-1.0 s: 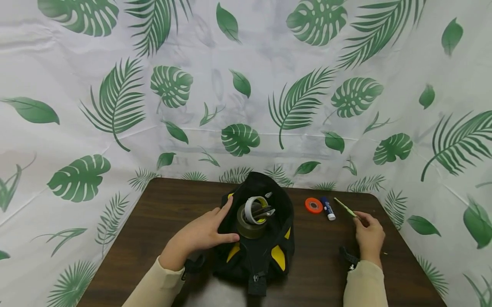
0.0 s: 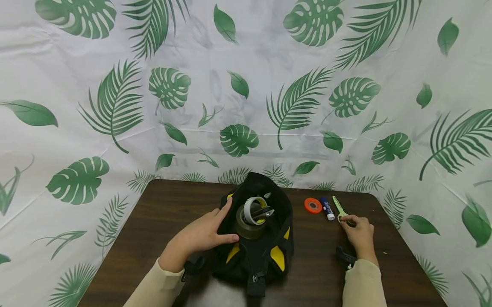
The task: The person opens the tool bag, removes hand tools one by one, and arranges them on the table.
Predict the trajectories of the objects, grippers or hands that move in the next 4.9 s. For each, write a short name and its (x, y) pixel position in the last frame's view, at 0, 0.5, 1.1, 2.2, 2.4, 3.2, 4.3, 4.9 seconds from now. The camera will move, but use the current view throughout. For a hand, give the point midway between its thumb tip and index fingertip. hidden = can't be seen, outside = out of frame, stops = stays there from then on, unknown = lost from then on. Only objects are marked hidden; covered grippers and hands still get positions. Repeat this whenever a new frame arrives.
right hand: (343, 220) (352, 213) (378, 213) (328, 185) (317, 183) (257, 184) (263, 212) (262, 203)

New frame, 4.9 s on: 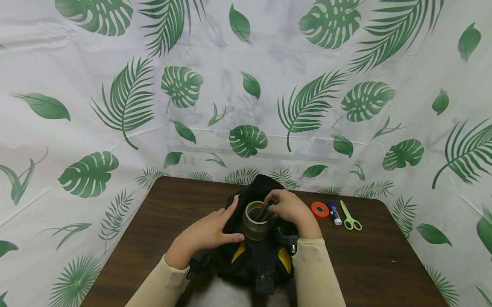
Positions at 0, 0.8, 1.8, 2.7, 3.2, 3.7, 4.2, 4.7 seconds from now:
black and silver utility knife: (264, 211) (272, 203) (300, 185) (354, 198) (378, 223) (379, 224) (372, 222) (370, 221)
right hand: (270, 205) (278, 189) (312, 185) (377, 202) (401, 230) (392, 230) (378, 231) (377, 233)

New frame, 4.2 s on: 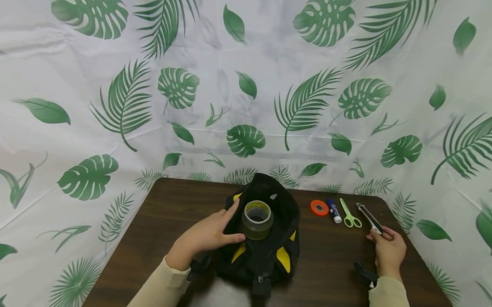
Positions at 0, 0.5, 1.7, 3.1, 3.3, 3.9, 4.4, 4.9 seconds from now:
right hand: (378, 228) (377, 230) (378, 220) (287, 186) (275, 183) (255, 190) (256, 200) (255, 208)

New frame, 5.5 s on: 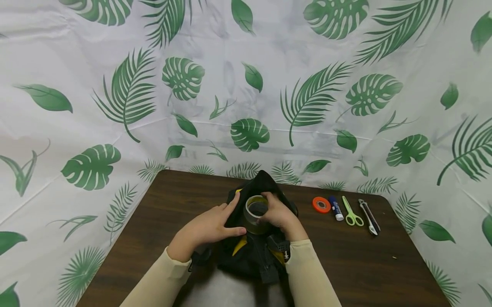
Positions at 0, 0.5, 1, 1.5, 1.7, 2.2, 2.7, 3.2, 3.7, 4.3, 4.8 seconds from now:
white tape roll with yellow core: (258, 207) (256, 202) (262, 194) (286, 184) (296, 184) (318, 200) (321, 221) (322, 227) stops
right hand: (262, 206) (258, 198) (264, 191) (293, 183) (305, 185) (324, 201) (327, 219) (327, 227) (329, 227) (330, 230) (344, 224)

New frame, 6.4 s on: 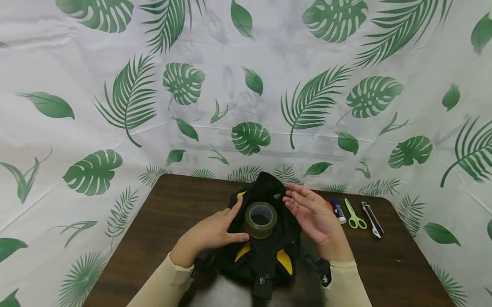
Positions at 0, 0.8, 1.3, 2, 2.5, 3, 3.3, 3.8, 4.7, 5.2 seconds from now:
clear brownish packing tape roll: (261, 220) (261, 220) (261, 220) (258, 219) (258, 220) (257, 217) (256, 215) (255, 216) (275, 206) (314, 212)
right hand: (292, 188) (259, 194) (257, 202) (258, 213) (260, 216) (261, 214) (258, 211) (258, 209) (283, 201) (323, 209)

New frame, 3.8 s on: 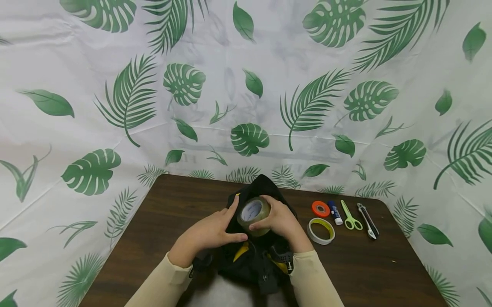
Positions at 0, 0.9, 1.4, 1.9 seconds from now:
clear brownish packing tape roll: (254, 216) (274, 207) (312, 212) (352, 229)
right hand: (256, 210) (281, 201) (321, 210) (358, 227)

